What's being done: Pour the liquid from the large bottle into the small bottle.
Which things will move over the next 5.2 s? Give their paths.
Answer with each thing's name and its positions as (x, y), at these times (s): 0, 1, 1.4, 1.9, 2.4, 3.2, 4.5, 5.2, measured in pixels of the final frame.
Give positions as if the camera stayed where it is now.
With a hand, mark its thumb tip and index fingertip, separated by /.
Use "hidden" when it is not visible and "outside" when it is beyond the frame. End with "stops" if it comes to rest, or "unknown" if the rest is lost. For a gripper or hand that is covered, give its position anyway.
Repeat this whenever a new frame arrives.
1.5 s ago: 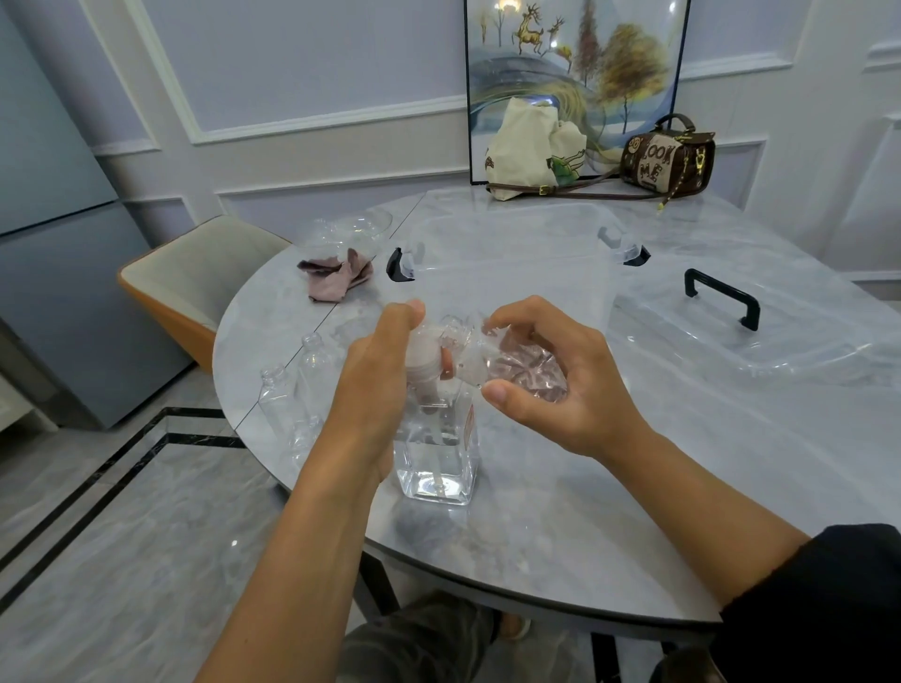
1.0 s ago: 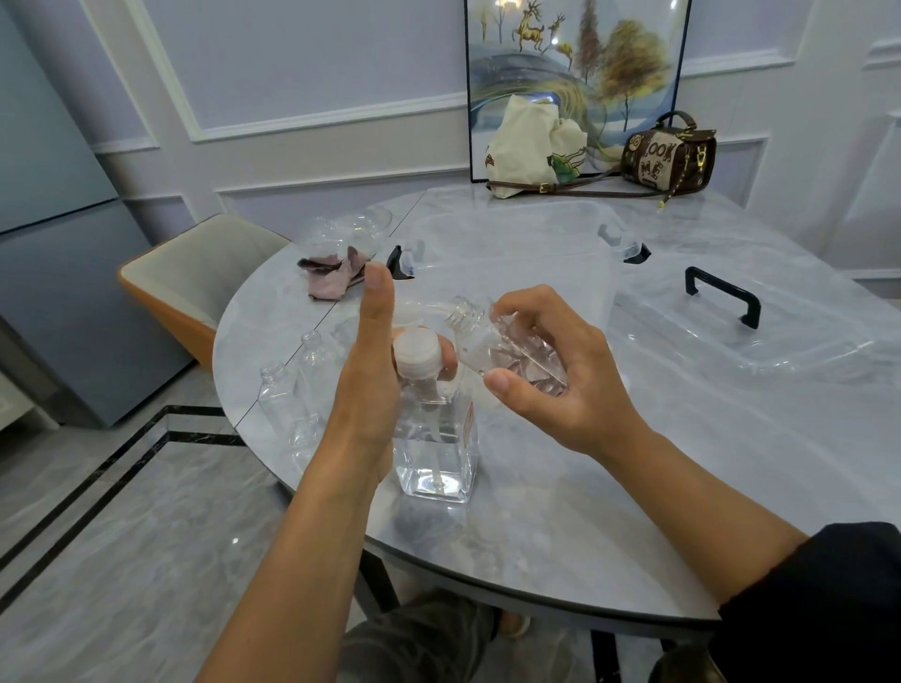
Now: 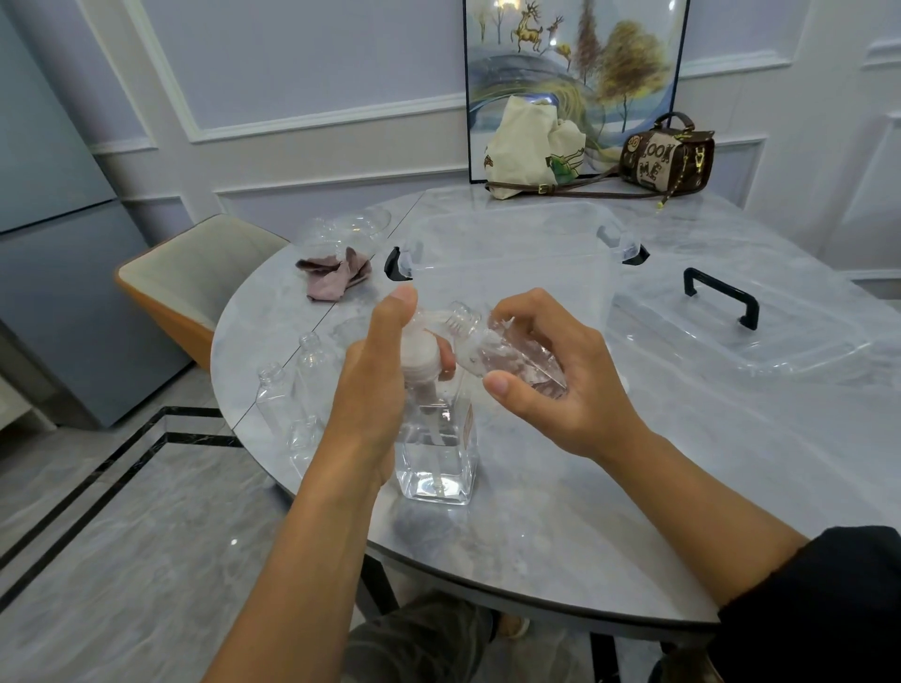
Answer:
left hand: (408, 285)/(456, 367) (415, 294)/(453, 361) (417, 301)/(460, 363) (395, 269)/(465, 354) (404, 279)/(457, 362) (401, 284)/(461, 357) (416, 305)/(461, 363) (387, 271)/(467, 342)

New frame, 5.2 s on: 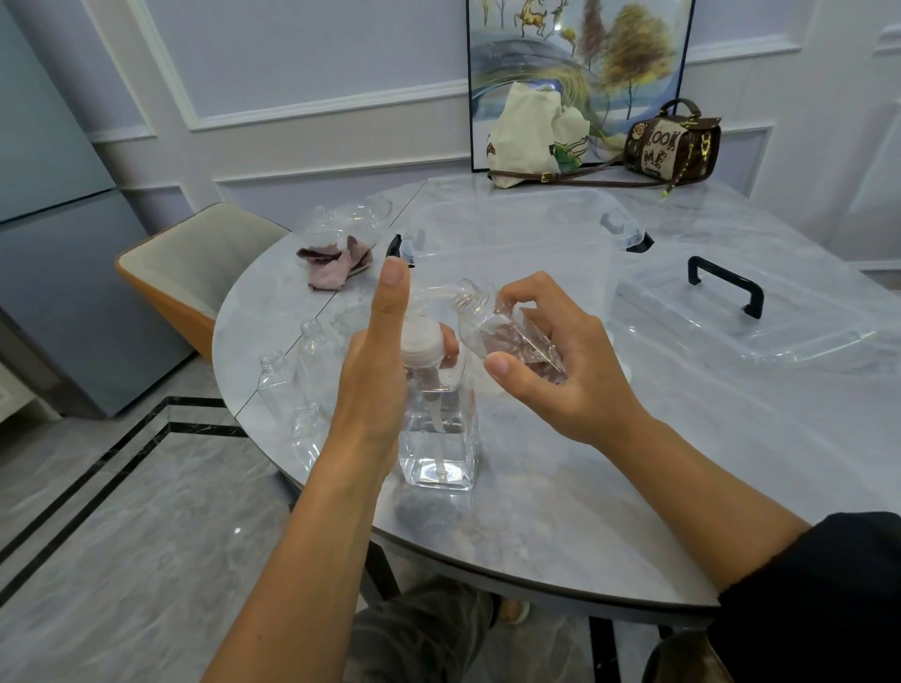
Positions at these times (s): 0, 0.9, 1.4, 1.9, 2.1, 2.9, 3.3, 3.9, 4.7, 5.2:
left hand: (390, 254)/(470, 327) (421, 291)/(463, 346) (412, 257)/(466, 344) (418, 273)/(461, 345) (422, 290)/(461, 349) (402, 263)/(468, 338) (399, 271)/(468, 341) (421, 297)/(461, 353) (402, 255)/(476, 316) (405, 256)/(459, 347)

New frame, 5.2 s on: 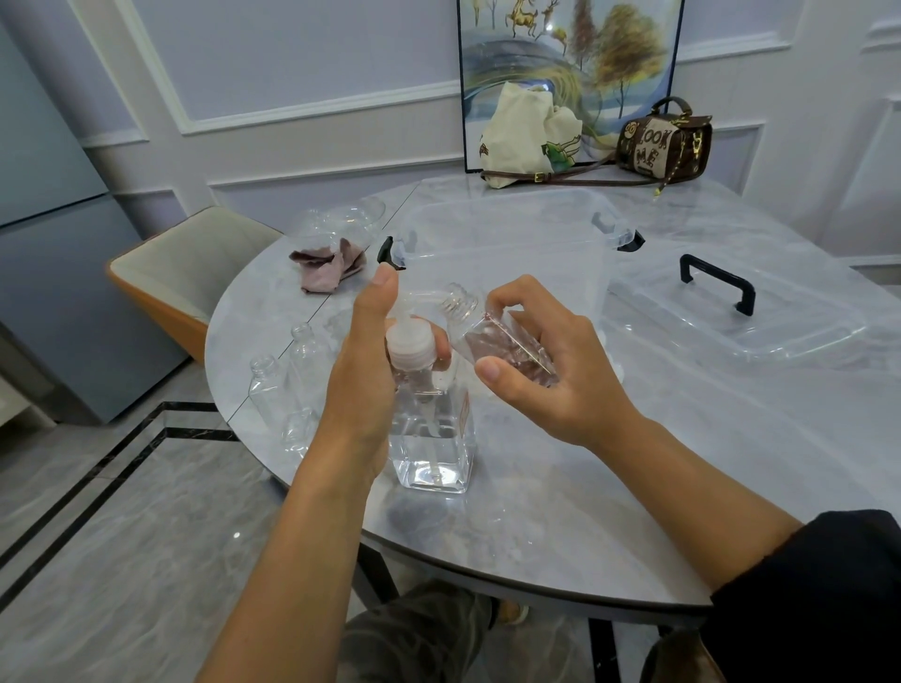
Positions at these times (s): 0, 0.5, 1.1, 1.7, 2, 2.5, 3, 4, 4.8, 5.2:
left hand: (392, 259)/(449, 349) (408, 295)/(456, 347) (370, 261)/(452, 354) (412, 287)/(454, 351) (412, 294)/(458, 346) (391, 255)/(463, 342) (405, 268)/(452, 359) (391, 247)/(462, 342) (416, 294)/(454, 353) (412, 280)/(458, 343)

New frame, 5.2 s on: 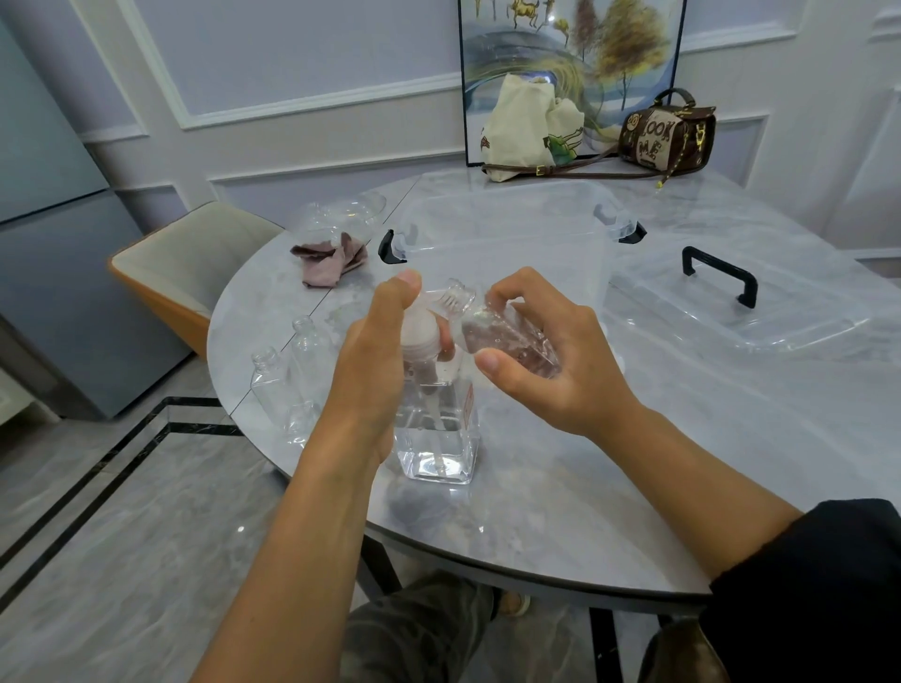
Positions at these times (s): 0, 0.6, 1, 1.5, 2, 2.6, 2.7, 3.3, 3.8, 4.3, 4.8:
left hand: (413, 272)/(458, 334) (389, 241)/(457, 345) (415, 270)/(453, 347) (416, 274)/(455, 343) (382, 247)/(463, 334) (414, 281)/(459, 343) (414, 287)/(459, 342) (411, 246)/(472, 331) (401, 253)/(472, 335) (420, 284)/(465, 335) (408, 250)/(469, 332)

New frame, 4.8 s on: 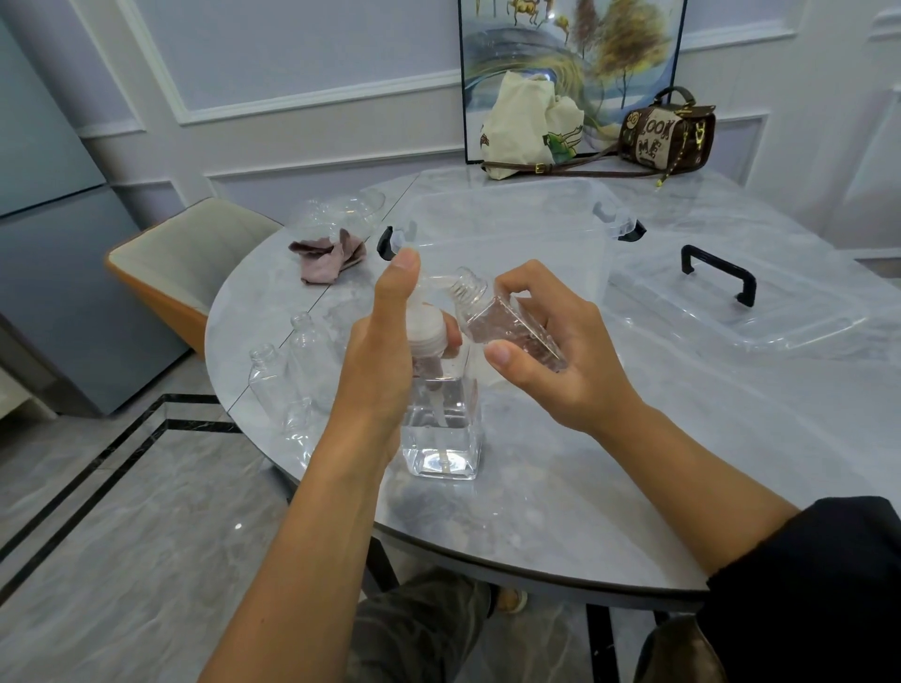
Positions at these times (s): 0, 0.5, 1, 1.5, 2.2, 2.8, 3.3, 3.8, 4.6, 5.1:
left hand: (408, 246)/(468, 328) (397, 239)/(478, 313) (419, 270)/(467, 331) (426, 262)/(471, 331) (414, 244)/(468, 333) (424, 279)/(470, 324) (414, 243)/(481, 318) (421, 252)/(477, 330) (420, 252)/(477, 321) (402, 243)/(479, 299)

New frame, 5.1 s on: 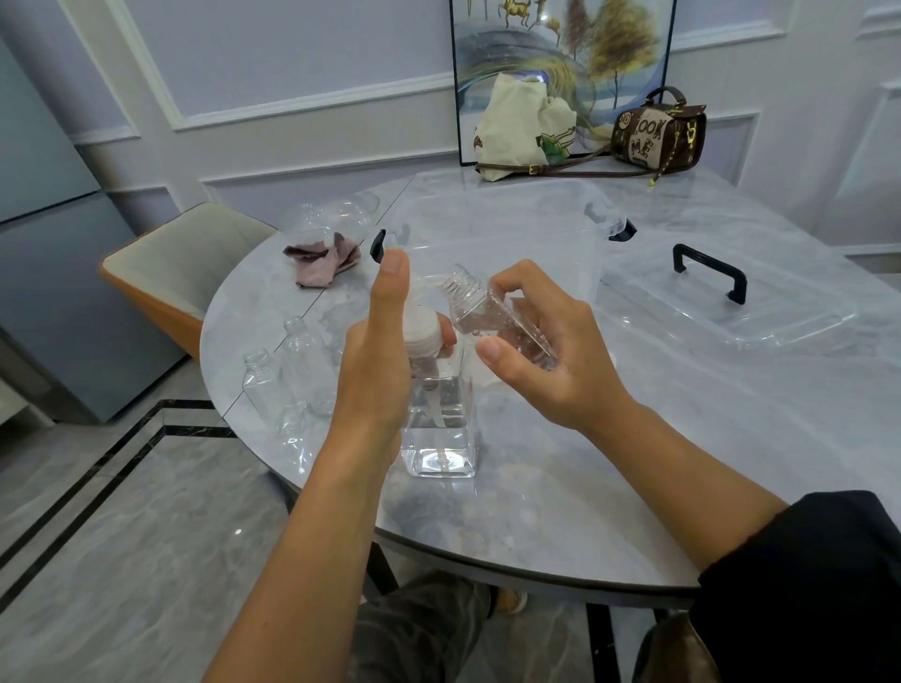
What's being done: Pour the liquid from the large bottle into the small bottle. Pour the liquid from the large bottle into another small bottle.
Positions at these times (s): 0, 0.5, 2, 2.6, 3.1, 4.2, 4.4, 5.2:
small clear plastic bottle: (498, 317) (498, 329) (497, 326) (499, 317) (501, 311) (552, 306) (604, 292) (623, 319)
left hand: (391, 246)/(467, 301) (411, 271)/(471, 326) (405, 268)/(461, 330) (402, 248)/(472, 315) (396, 251)/(469, 325) (391, 255)/(462, 325) (389, 260)/(457, 337) (395, 251)/(455, 342)
right hand: (482, 326)/(493, 308) (479, 338)/(496, 319) (479, 336)/(496, 317) (482, 329)/(497, 308) (476, 327)/(488, 269) (540, 324)/(549, 296) (589, 306)/(604, 268) (622, 266)/(639, 236)

